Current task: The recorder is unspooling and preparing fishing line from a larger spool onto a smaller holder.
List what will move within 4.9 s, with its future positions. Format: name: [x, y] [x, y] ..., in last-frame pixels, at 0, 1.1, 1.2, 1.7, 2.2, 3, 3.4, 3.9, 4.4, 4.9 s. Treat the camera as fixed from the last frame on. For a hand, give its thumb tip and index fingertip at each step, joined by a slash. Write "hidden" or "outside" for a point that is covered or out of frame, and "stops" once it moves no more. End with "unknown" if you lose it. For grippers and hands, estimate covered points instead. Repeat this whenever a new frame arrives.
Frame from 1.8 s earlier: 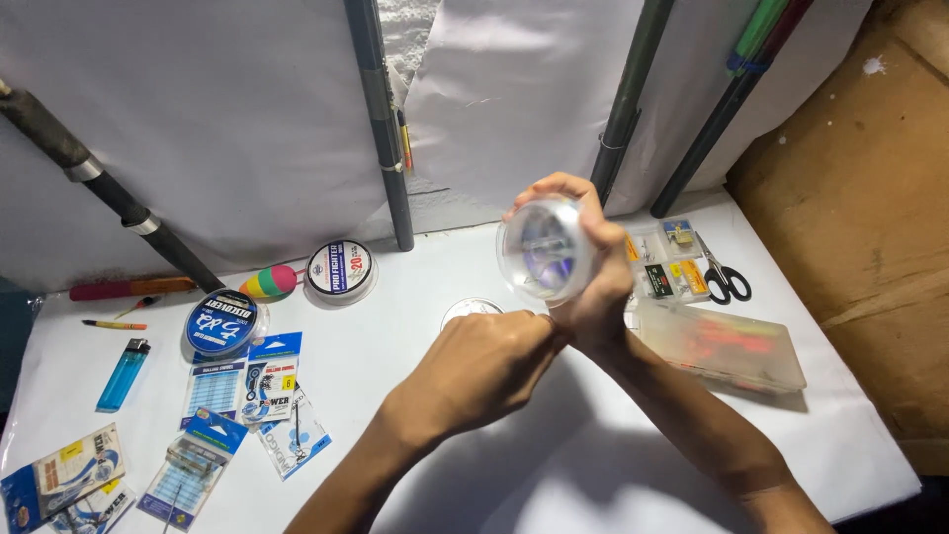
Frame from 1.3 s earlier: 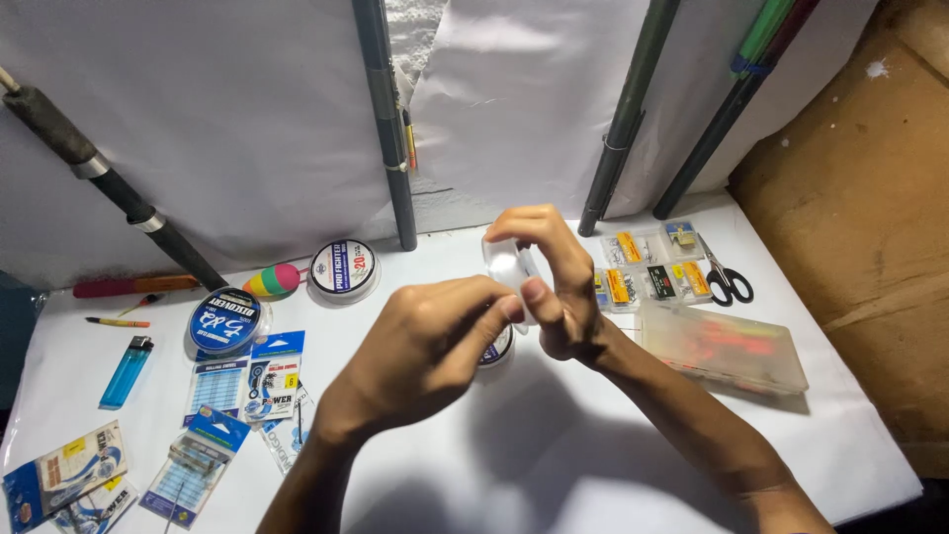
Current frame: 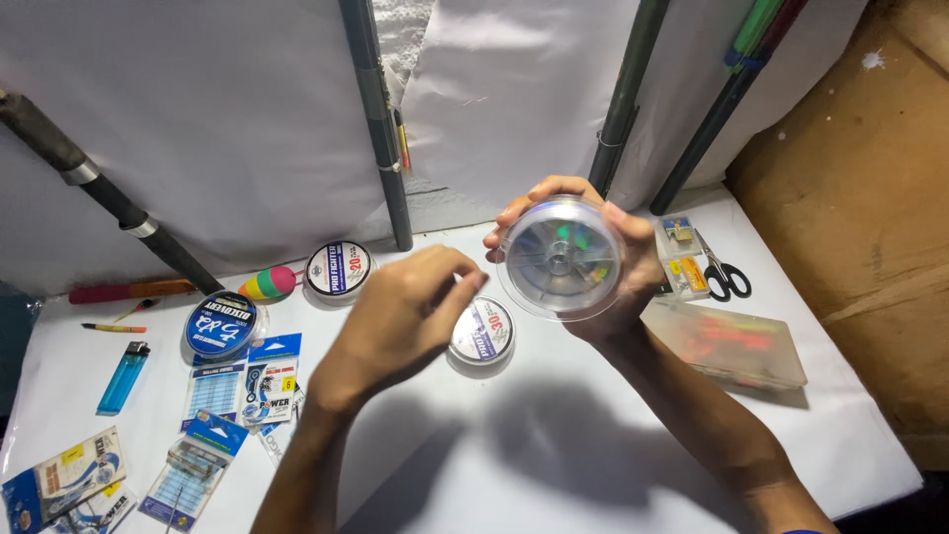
clear plastic spool of fishing line: [562, 260] [515, 302] [515, 307] [545, 297] [565, 254] [513, 281] [511, 319] [551, 286] [551, 254] [542, 238]
left hand: [474, 285]/[474, 282] [485, 307]/[478, 319] [478, 302]/[476, 313] [462, 278]/[460, 285] [520, 320]/[509, 316] [512, 333]/[503, 338] [468, 293]/[468, 295] [472, 279]/[481, 278] [544, 339]/[529, 343] [580, 383]/[552, 399]
right hand: [611, 216]/[539, 197] [502, 333]/[468, 263] [507, 332]/[470, 270] [584, 282]/[520, 243] [620, 213]/[556, 184] [529, 306]/[488, 244] [527, 335]/[479, 278] [594, 260]/[534, 226] [599, 232]/[548, 188] [575, 212]/[545, 180]

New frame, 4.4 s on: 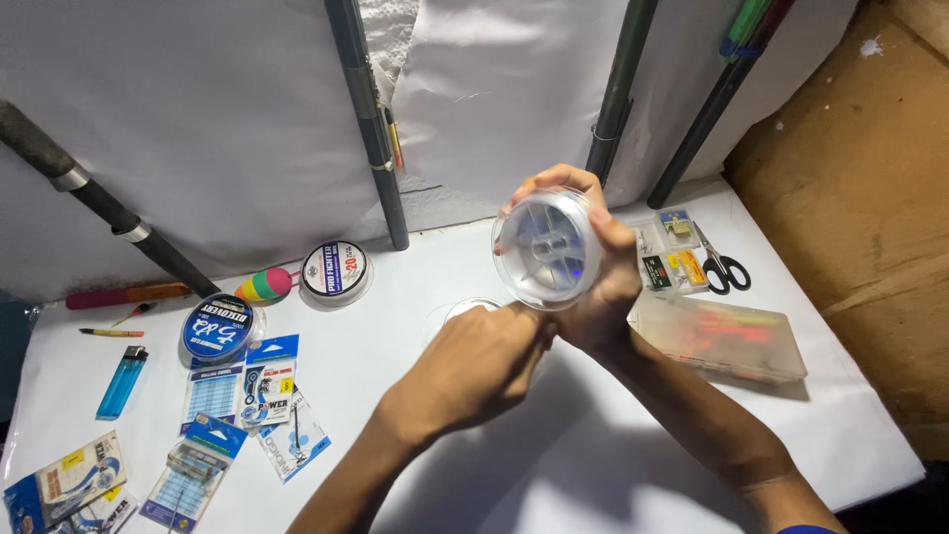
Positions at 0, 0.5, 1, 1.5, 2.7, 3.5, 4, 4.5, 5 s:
clear plastic spool of fishing line: [547, 249] [539, 232] [519, 231] [492, 279] [553, 236] [495, 296] [513, 285] [533, 265] [516, 276]
left hand: [543, 335]/[528, 339] [579, 380]/[550, 396] [581, 401]/[566, 411] [422, 247]/[451, 268] [536, 326]/[538, 345] [459, 270]/[465, 291] [460, 256]/[460, 279] [508, 333]/[504, 344] [537, 355]/[520, 358]
right hand: [596, 225]/[544, 181] [572, 205]/[541, 172] [540, 207]/[512, 184] [503, 281]/[461, 252] [609, 204]/[560, 169] [493, 306]/[456, 256] [543, 274]/[492, 218] [579, 236]/[525, 191] [550, 286]/[493, 229]

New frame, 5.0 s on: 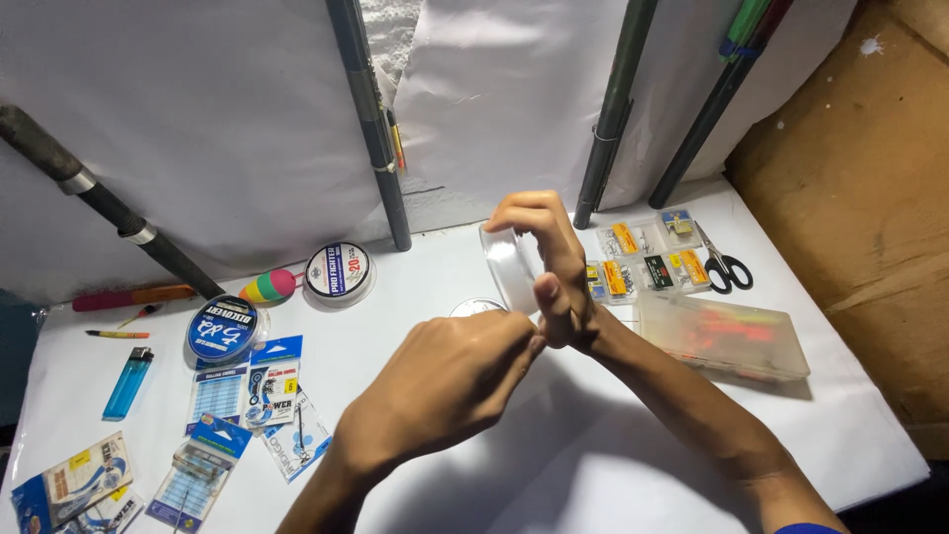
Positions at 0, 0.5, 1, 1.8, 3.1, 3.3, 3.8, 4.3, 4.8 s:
clear plastic spool of fishing line: [512, 273] [503, 304] [499, 333] [548, 289] [494, 333] [496, 333] [496, 342] [518, 338] [549, 283]
left hand: [533, 351]/[516, 354] [469, 297]/[476, 305] [449, 268]/[457, 284] [495, 327]/[493, 339] [462, 290]/[457, 291] [454, 285]/[453, 289] [444, 276]/[448, 280] [455, 271]/[458, 287] [507, 329]/[501, 338]
right hand: [544, 282]/[489, 227] [498, 336]/[484, 258] [523, 368]/[482, 282] [611, 303]/[544, 228] [524, 366]/[487, 287] [538, 359]/[496, 284] [539, 358]/[493, 296] [586, 346]/[518, 291] [611, 305]/[562, 228]

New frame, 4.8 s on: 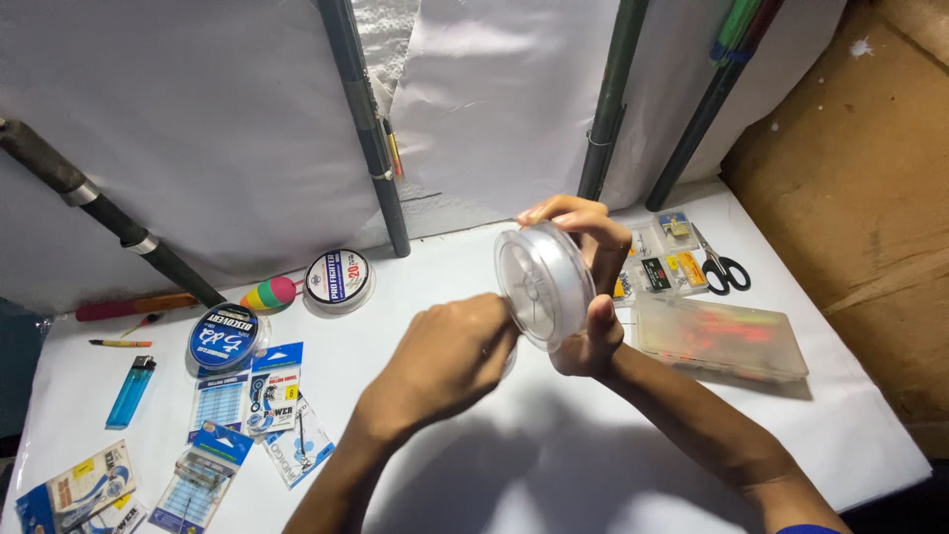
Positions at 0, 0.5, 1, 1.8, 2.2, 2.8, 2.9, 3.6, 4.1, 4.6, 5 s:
clear plastic spool of fishing line: [544, 285] [519, 283] [493, 331] [508, 328] [509, 349] [534, 303] [531, 297] [502, 339] [503, 361] [522, 367] [508, 310]
left hand: [506, 330]/[500, 340] [525, 366]/[514, 371] [474, 304]/[458, 307] [433, 280]/[433, 283] [442, 272]/[442, 282] [516, 370]/[506, 371] [516, 388]/[516, 392] [479, 337]/[478, 331] [466, 300]/[466, 303] [498, 331]/[500, 340] [511, 357]/[489, 375]
right hand: [605, 306]/[556, 230] [544, 321]/[522, 238] [515, 355]/[496, 283] [557, 347]/[521, 278] [574, 393]/[524, 302] [605, 314]/[548, 247] [584, 315]/[540, 238] [533, 376]/[512, 300] [543, 405]/[525, 333] [576, 428]/[549, 343] [538, 350]/[518, 275]

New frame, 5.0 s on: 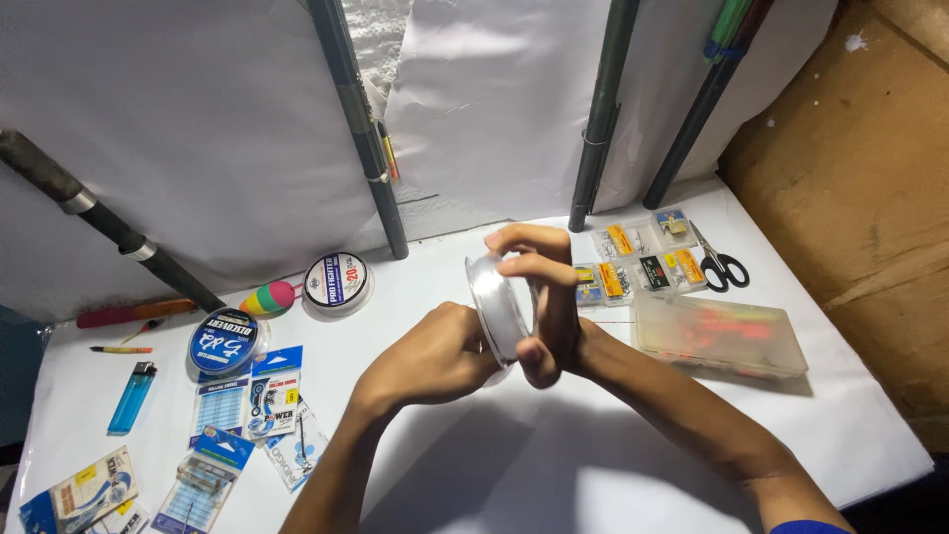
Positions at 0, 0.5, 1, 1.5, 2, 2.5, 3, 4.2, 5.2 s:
clear plastic spool of fishing line: [498, 309] [476, 293] [474, 325] [495, 328] [503, 288] [482, 291] [483, 319] [501, 324] [483, 314]
left hand: [505, 356]/[483, 374] [484, 341]/[484, 362] [442, 276]/[457, 293] [444, 288]/[456, 303] [514, 376]/[500, 391] [495, 352]/[499, 369] [454, 310]/[471, 324] [471, 311]/[476, 322] [458, 333]/[463, 338]
right hand: [528, 348]/[508, 274] [490, 305]/[458, 249] [504, 340]/[467, 274] [543, 349]/[497, 279] [541, 306]/[503, 235] [499, 310]/[474, 241] [487, 335]/[453, 272] [546, 340]/[491, 276] [506, 336]/[476, 270]

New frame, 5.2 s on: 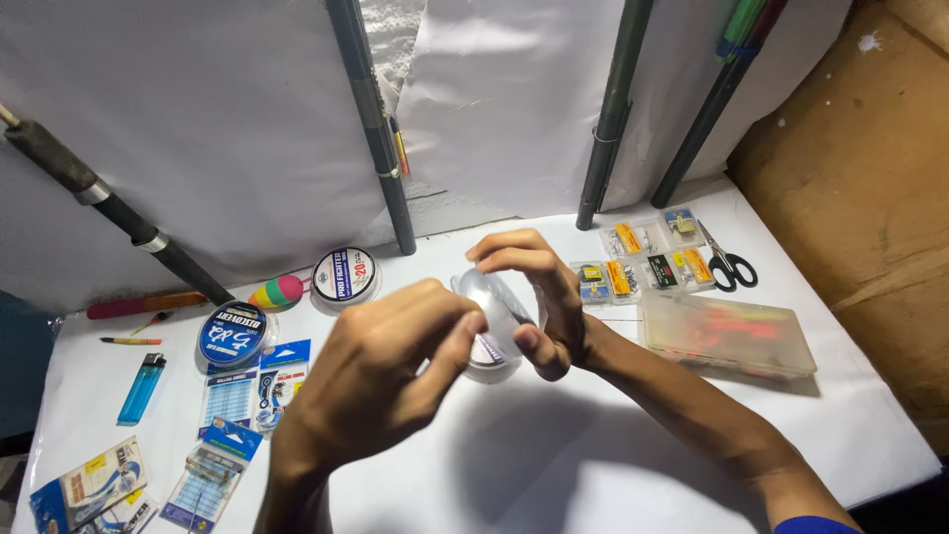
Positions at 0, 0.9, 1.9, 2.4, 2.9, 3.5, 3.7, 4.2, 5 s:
clear plastic spool of fishing line: [494, 311] [509, 338] [522, 296] [503, 324] [503, 340] [530, 326] [532, 311] [531, 290] [521, 292]
left hand: [470, 330]/[474, 334] [463, 295]/[465, 308] [514, 399]/[500, 406] [482, 309]/[472, 312] [467, 281]/[462, 278] [474, 284]/[481, 300] [489, 299]/[501, 315] [507, 358]/[502, 365] [519, 380]/[507, 389]
right hand: [517, 334]/[486, 267] [562, 352]/[516, 300] [542, 353]/[527, 262] [524, 373]/[505, 293] [537, 387]/[503, 311] [582, 374]/[537, 287] [575, 357]/[541, 269] [554, 318]/[524, 242] [548, 318]/[514, 245]

